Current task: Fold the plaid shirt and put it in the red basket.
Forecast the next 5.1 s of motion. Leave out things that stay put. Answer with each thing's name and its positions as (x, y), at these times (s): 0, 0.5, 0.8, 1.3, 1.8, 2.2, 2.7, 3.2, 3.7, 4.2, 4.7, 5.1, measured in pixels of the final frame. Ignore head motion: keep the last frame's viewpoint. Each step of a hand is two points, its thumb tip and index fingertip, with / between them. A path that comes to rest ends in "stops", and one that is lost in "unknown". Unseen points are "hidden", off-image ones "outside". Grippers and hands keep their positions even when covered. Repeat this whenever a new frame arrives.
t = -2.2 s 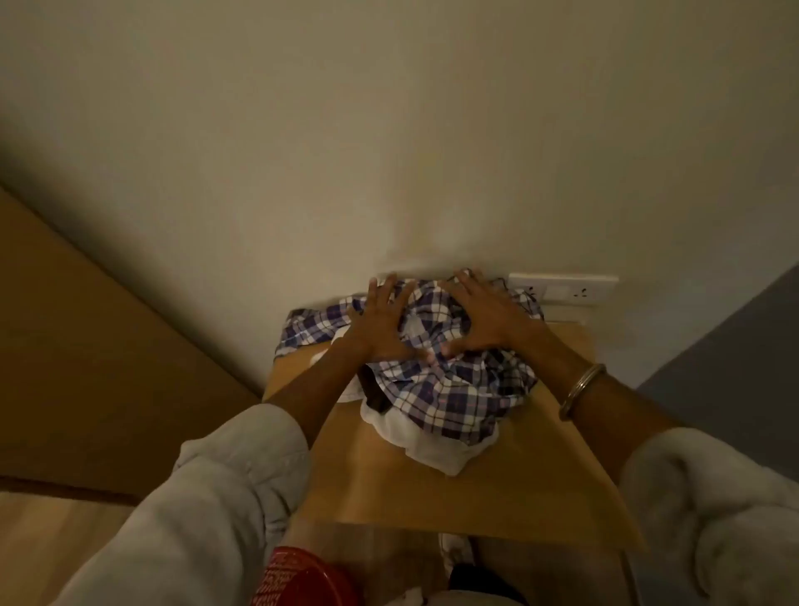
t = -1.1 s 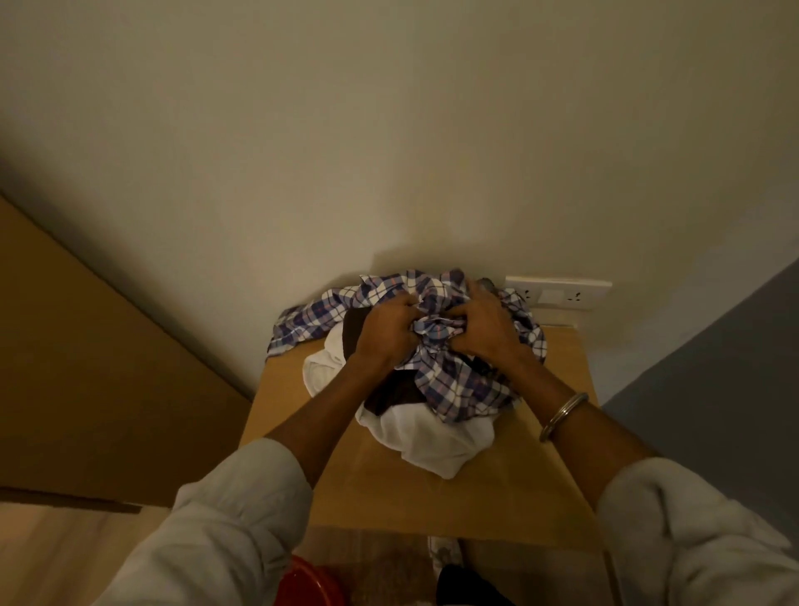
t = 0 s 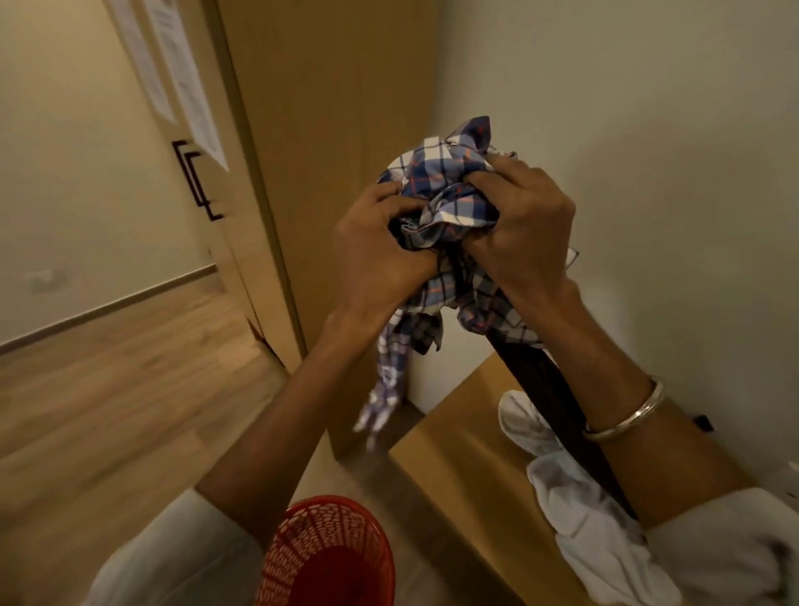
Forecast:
blue and white plaid shirt: (447, 237) (556, 173) outside (724, 436) (707, 489) (697, 500) outside outside outside outside outside (780, 212)
black pants: (562, 412) (660, 457) (724, 325) (612, 491) (583, 510) (583, 510) (762, 524) outside outside outside (626, 482) (626, 482)
left hand: (433, 245)/(428, 204) (547, 146)/(541, 122) outside (726, 409)/(707, 362) (708, 480)/(700, 426) (690, 466)/(688, 426) outside outside outside outside outside (744, 125)/(741, 113)
right hand: (453, 194)/(472, 168) (560, 106)/(586, 70) outside (767, 406)/(787, 404) (744, 509)/outside (709, 540)/(748, 529) outside outside outside outside outside outside/(793, 47)

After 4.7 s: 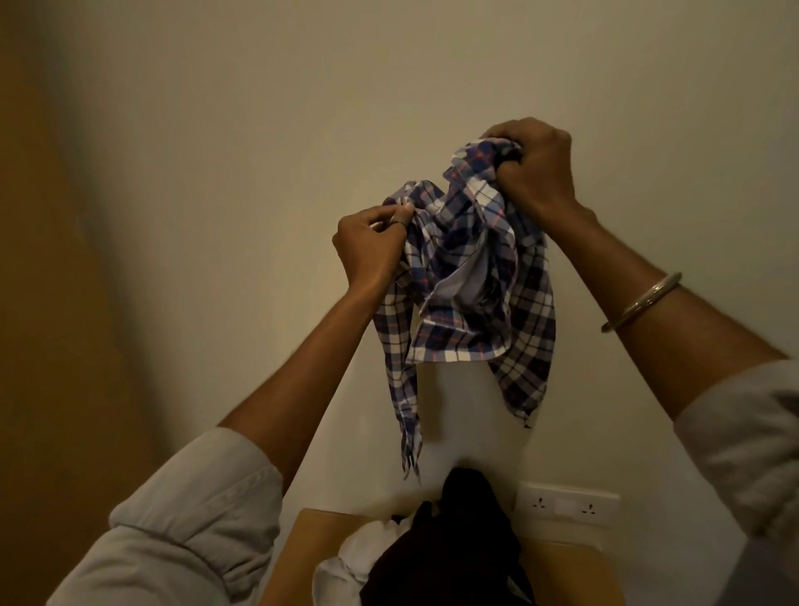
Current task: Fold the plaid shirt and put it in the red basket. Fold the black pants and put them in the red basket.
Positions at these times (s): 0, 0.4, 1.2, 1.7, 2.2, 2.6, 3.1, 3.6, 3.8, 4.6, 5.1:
blue and white plaid shirt: (469, 269) (327, 381) outside outside outside stops
black pants: (452, 552) (452, 552) (452, 552) (452, 552) (452, 552) (452, 552) (458, 577) (453, 356) (401, 268) outside outside
left hand: (407, 206)/(406, 210) (296, 322)/(296, 312) outside outside outside outside/(428, 537) (446, 547)/(447, 552) (426, 386)/(442, 352) (375, 288)/(383, 262) outside outside
right hand: (492, 155)/(485, 144) (333, 293)/(306, 271) outside outside outside outside/(448, 527) (467, 552)/(461, 551) (462, 357)/(463, 345) (404, 256)/(408, 246) outside outside

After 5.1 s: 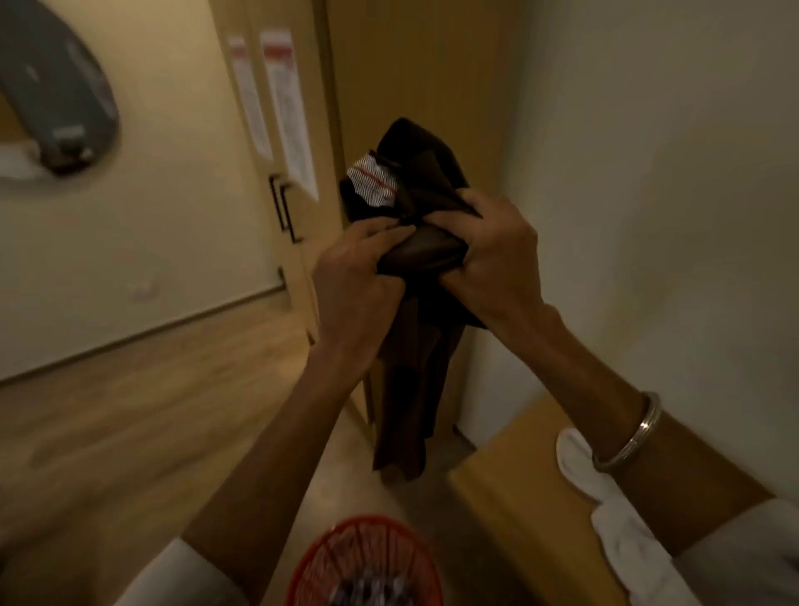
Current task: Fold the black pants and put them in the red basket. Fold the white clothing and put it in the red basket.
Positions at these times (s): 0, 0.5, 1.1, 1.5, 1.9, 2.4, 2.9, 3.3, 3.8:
black pants: (418, 256) (364, 475) (398, 579) (383, 577) stops
white garment: (624, 537) (624, 537) (624, 537) (624, 537) (624, 537) (672, 527) (557, 545) (397, 586) (366, 585)
left hand: (389, 278)/(408, 227) (311, 503)/(320, 459) (358, 601)/(352, 540) (507, 535)/(504, 463) (689, 591)/(701, 500) (686, 554)/(693, 497) (544, 559)/(554, 528) outside/(371, 574) (363, 598)/(343, 558)
right hand: (425, 246)/(428, 216) (347, 474)/(342, 450) (380, 591)/(383, 539) (516, 529)/(517, 483) (682, 598)/(735, 532) (680, 572)/(724, 531) (589, 591)/(592, 555) outside/(409, 564) (369, 601)/(382, 556)

